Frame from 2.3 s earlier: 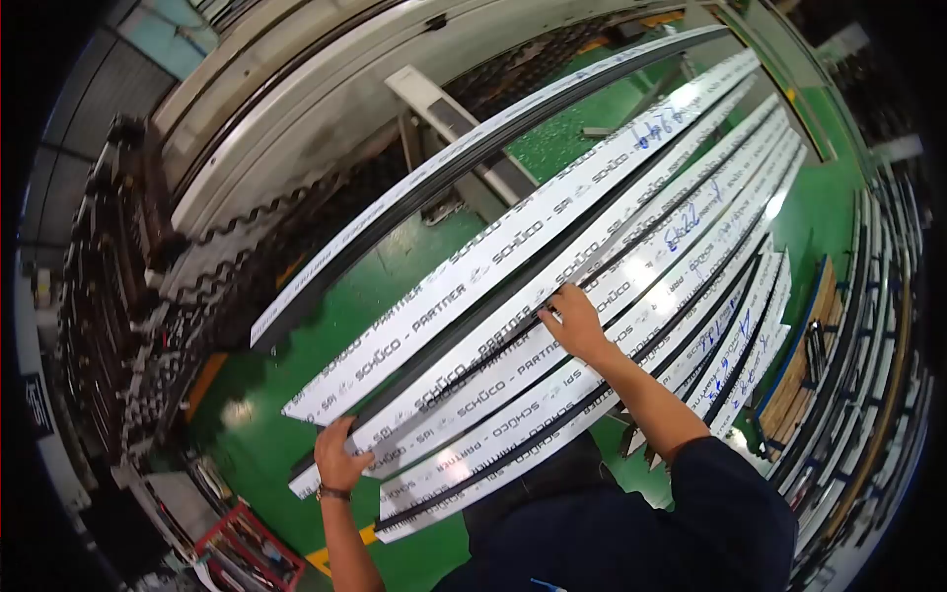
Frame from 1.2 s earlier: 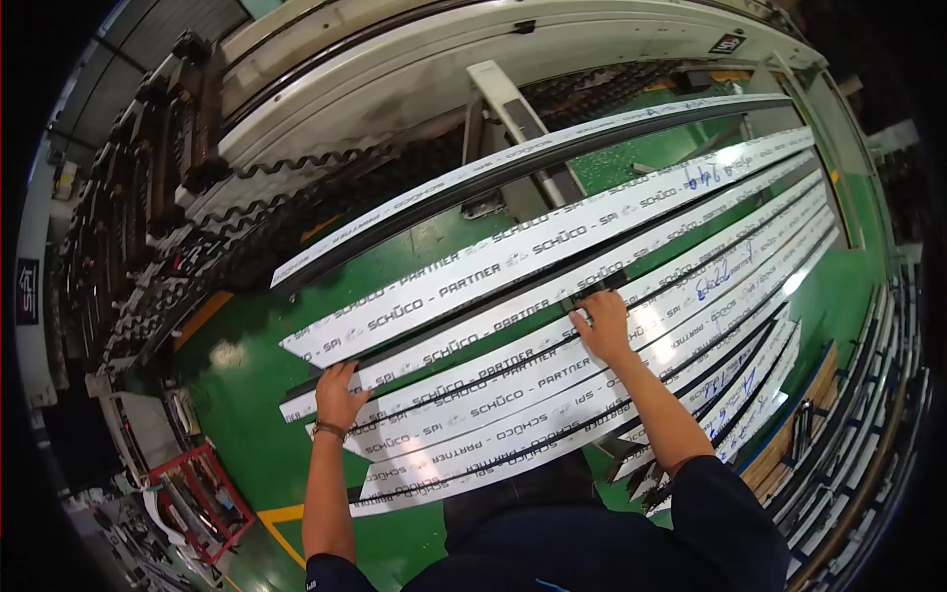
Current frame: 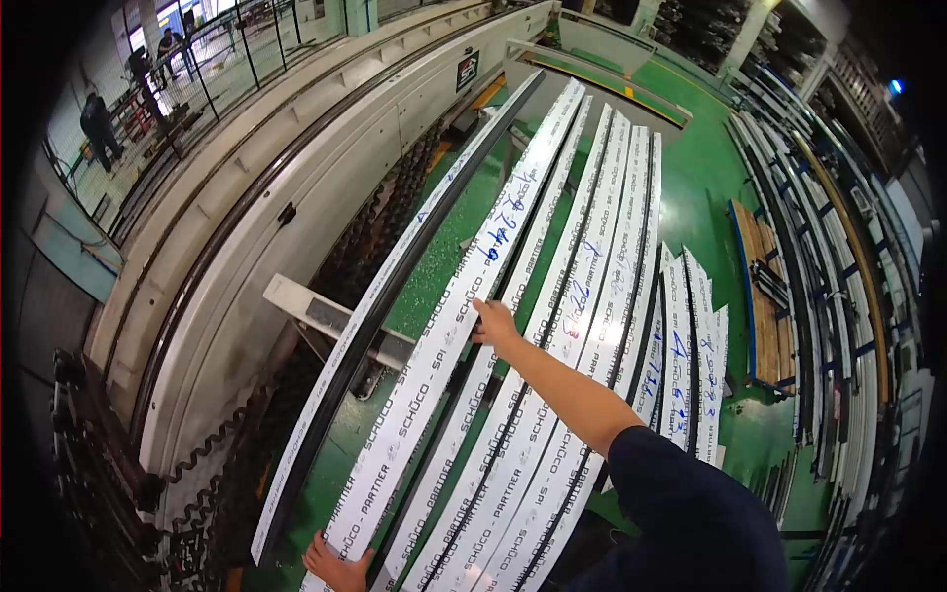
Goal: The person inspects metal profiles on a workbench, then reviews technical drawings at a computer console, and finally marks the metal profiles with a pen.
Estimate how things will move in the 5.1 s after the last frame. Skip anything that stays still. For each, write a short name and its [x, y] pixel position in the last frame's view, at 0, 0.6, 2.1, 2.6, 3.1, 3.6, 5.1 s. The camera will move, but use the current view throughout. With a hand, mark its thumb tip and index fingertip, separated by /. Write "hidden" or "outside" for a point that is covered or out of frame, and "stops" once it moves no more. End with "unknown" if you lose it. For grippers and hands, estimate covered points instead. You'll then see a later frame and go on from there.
wide white-wrapped metal profile: [459, 311] [421, 300] [437, 266] [437, 266] [437, 266] [437, 266] hidden
white and black metal profile: [395, 275] [395, 275] [391, 284] [396, 276] [384, 298] [384, 298] hidden
left hand: [361, 552]/[317, 535] [332, 529]/[287, 511] [301, 489]/[265, 478] [299, 497]/[269, 486] [321, 582]/[286, 583] outside outside
right hand: [472, 302]/[476, 308] [437, 278]/[440, 285] [402, 307]/[406, 293] [402, 304]/[408, 276] [401, 307]/[407, 280] [463, 582]/[451, 572] unknown

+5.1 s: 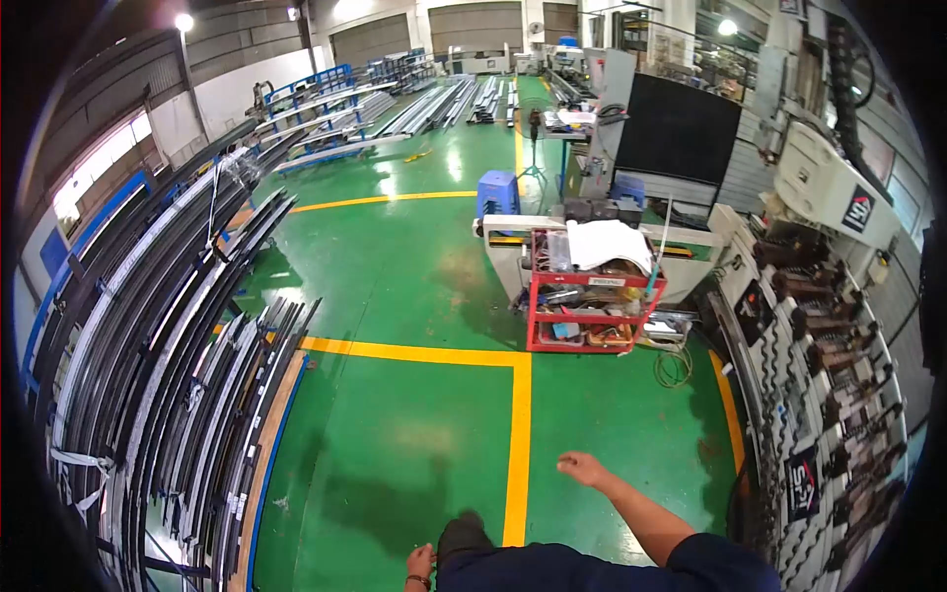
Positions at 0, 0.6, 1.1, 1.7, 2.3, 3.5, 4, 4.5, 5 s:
sheaf of printed table sheets: hidden [576, 117] [576, 117] [576, 117] [576, 117] [576, 109] [581, 104] stops
left hand: [427, 543]/[432, 548] [385, 390]/[392, 406] [388, 291]/[391, 296] [394, 233]/[394, 238] [430, 161]/[430, 164] [568, 107]/[571, 106] stops
right hand: [558, 466]/[560, 458] [508, 401]/[509, 416] [469, 278]/[475, 288] [445, 182]/[446, 186] [495, 141]/[494, 144] [559, 108]/[570, 108] [564, 113]/[573, 114] stops

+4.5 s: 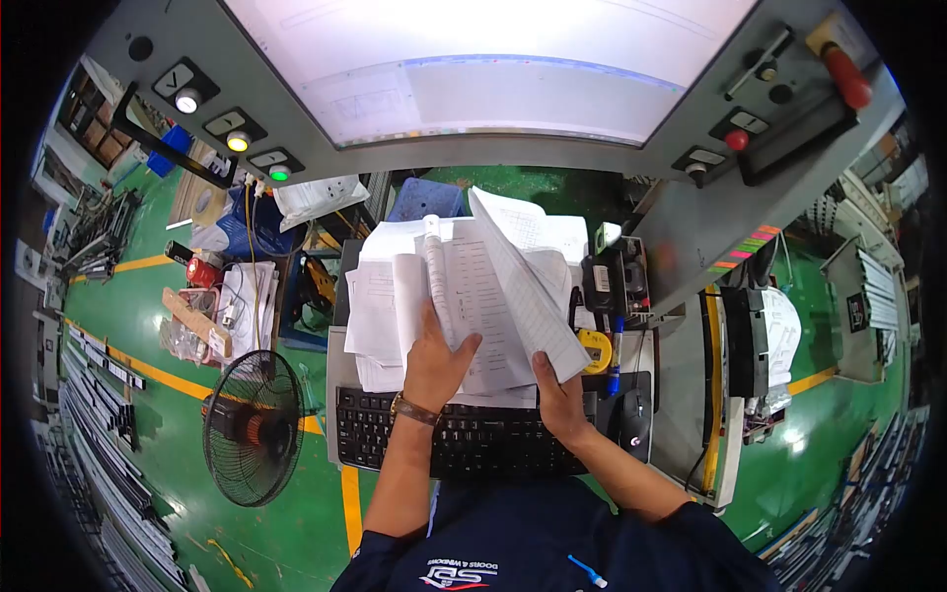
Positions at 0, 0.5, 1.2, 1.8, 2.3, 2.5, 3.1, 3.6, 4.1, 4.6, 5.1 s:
stapled technical drawing booklet: [410, 303] [410, 303] [455, 323] [251, 351] [510, 345] [515, 340] [516, 353] [510, 353] [514, 357] [504, 350] [476, 349]
sheaf of printed table sheets: [527, 289] [498, 301] [514, 291] [525, 322] [563, 261] stops
left hand: [470, 339]/[433, 300] [517, 348]/[479, 302] [433, 348]/[406, 316] [238, 446]/[196, 406] [411, 381]/[388, 341] [472, 383]/[451, 343] [525, 394]/[525, 356] [524, 399]/[525, 386] [385, 351]/[387, 352] [343, 352]/[347, 355] [293, 367]/[285, 366]
right hand: [542, 354]/[536, 331] [517, 381]/[521, 346] [524, 365]/[523, 341] [489, 410]/[492, 358] [586, 366]/[580, 349] [589, 370]/[595, 351] [579, 386]/[577, 387] [572, 385]/[574, 393] [581, 397]/[577, 382] [604, 373]/[579, 375] [585, 383]/[578, 388]

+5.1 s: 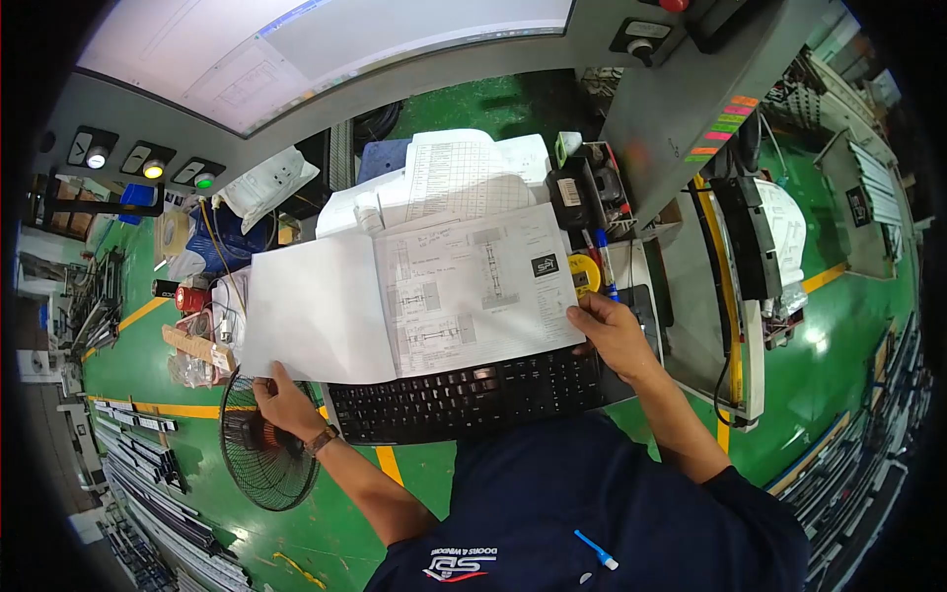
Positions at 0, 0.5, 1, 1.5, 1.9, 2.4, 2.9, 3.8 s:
stapled technical drawing booklet: [436, 296] [447, 296] [447, 303] [470, 272] [466, 288] [468, 292] [471, 295] [476, 294]
left hand: [274, 362]/[269, 363] [406, 321]/[345, 287] [360, 330]/[325, 294] [362, 324]/[311, 260] [407, 317]/[359, 272] [559, 360]/[555, 319] [554, 357]/[552, 321] [551, 353]/[548, 319]
right hand: [570, 309]/[566, 316] [568, 310]/[578, 289] [545, 332]/[540, 312] [603, 311]/[592, 294] [572, 324]/[565, 312] [588, 324]/[576, 317] [586, 330]/[573, 323] [578, 331]/[577, 334]

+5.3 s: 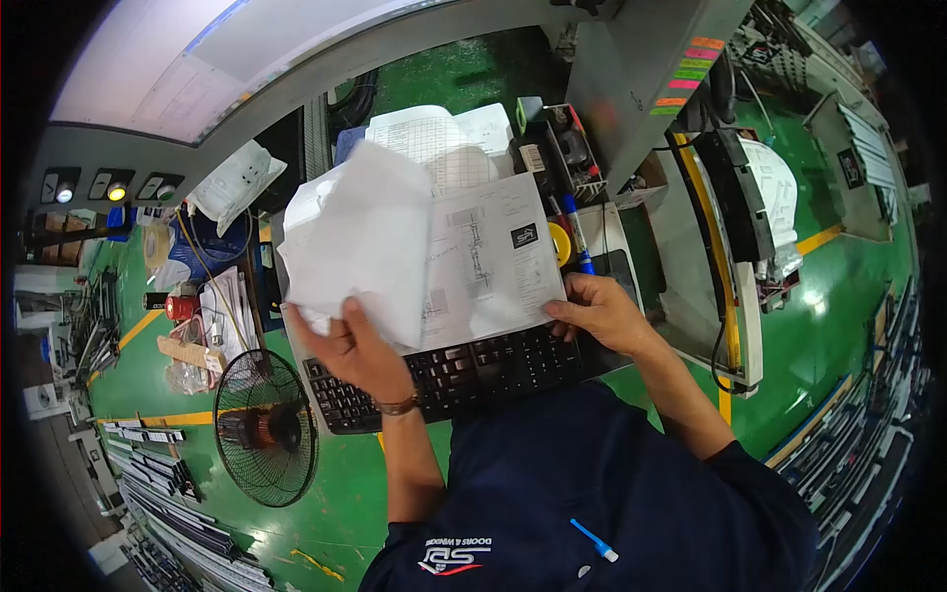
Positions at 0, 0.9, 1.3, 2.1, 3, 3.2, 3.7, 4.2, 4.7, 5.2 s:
stapled technical drawing booklet: [441, 266] [448, 266] [437, 271] [414, 280] [413, 284] [416, 283] [417, 279] [408, 281] [406, 284] [415, 278]
red and white pen: hidden hidden hidden hidden hidden hidden [574, 231] [559, 209] [556, 205] [580, 236]
left hand: [344, 302]/[309, 292] [378, 295]/[376, 283] [475, 316]/[469, 302] [254, 358]/[262, 349] [254, 358]/[261, 353] [254, 355]/[262, 349] [246, 355]/[255, 352] [249, 350]/[252, 347] [256, 346]/[250, 350] [261, 354]/[252, 354]
right hand: [548, 309]/[546, 307] [544, 303]/[541, 302] [534, 295]/[533, 299] [545, 299]/[544, 306] [544, 297]/[542, 305] [544, 300]/[543, 308] [596, 253]/[594, 250] [562, 213]/[568, 206] [552, 211]/[565, 206] [586, 249]/[600, 253]

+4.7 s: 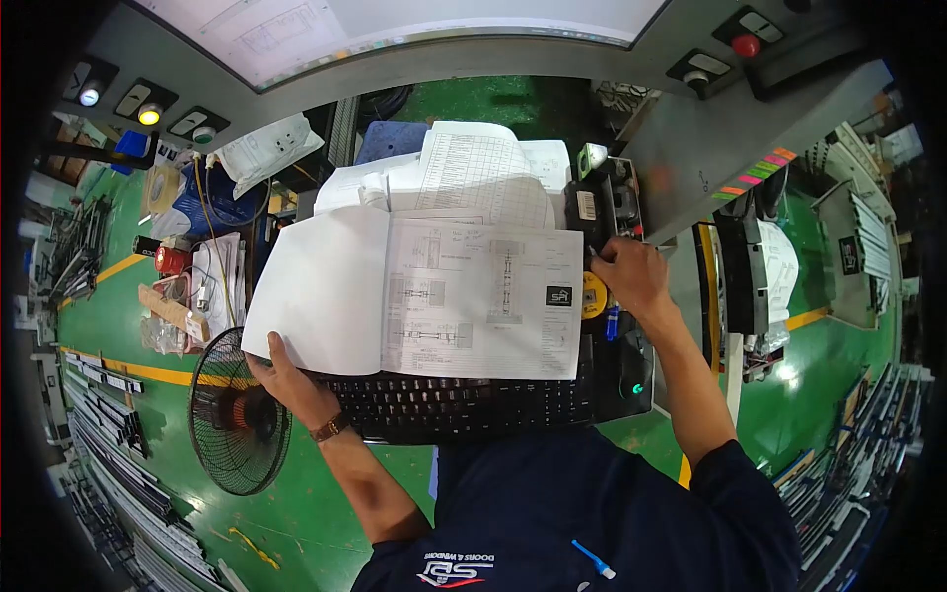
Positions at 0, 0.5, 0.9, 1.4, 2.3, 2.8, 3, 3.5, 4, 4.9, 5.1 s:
stapled technical drawing booklet: [432, 299] [443, 296] [443, 296] [443, 296] [443, 296] [443, 296] [443, 296] [433, 291] [463, 282] [481, 284] [477, 286]
red and white pen: [596, 255] [618, 291] [614, 276] [599, 279] [609, 264] [609, 264] [609, 264] hidden hidden hidden hidden
left hand: [267, 335]/[254, 334] [271, 345]/[257, 340] [359, 329]/[350, 311] [526, 366]/[529, 343] [407, 356]/[409, 342] [481, 395]/[479, 383] [455, 411]/[452, 399] [320, 372]/[318, 356] [452, 362]/[445, 330] [473, 348]/[480, 324] [463, 339]/[466, 323]
right hand: [598, 262]/[609, 259] [629, 307]/[638, 313] [618, 299]/[627, 308] [593, 306]/[603, 311] [579, 471]/[550, 450] [535, 447]/[536, 440] [538, 435]/[539, 430] [529, 454]/[529, 431] [512, 404]/[517, 394] [580, 361]/[571, 352] [602, 364]/[594, 354]

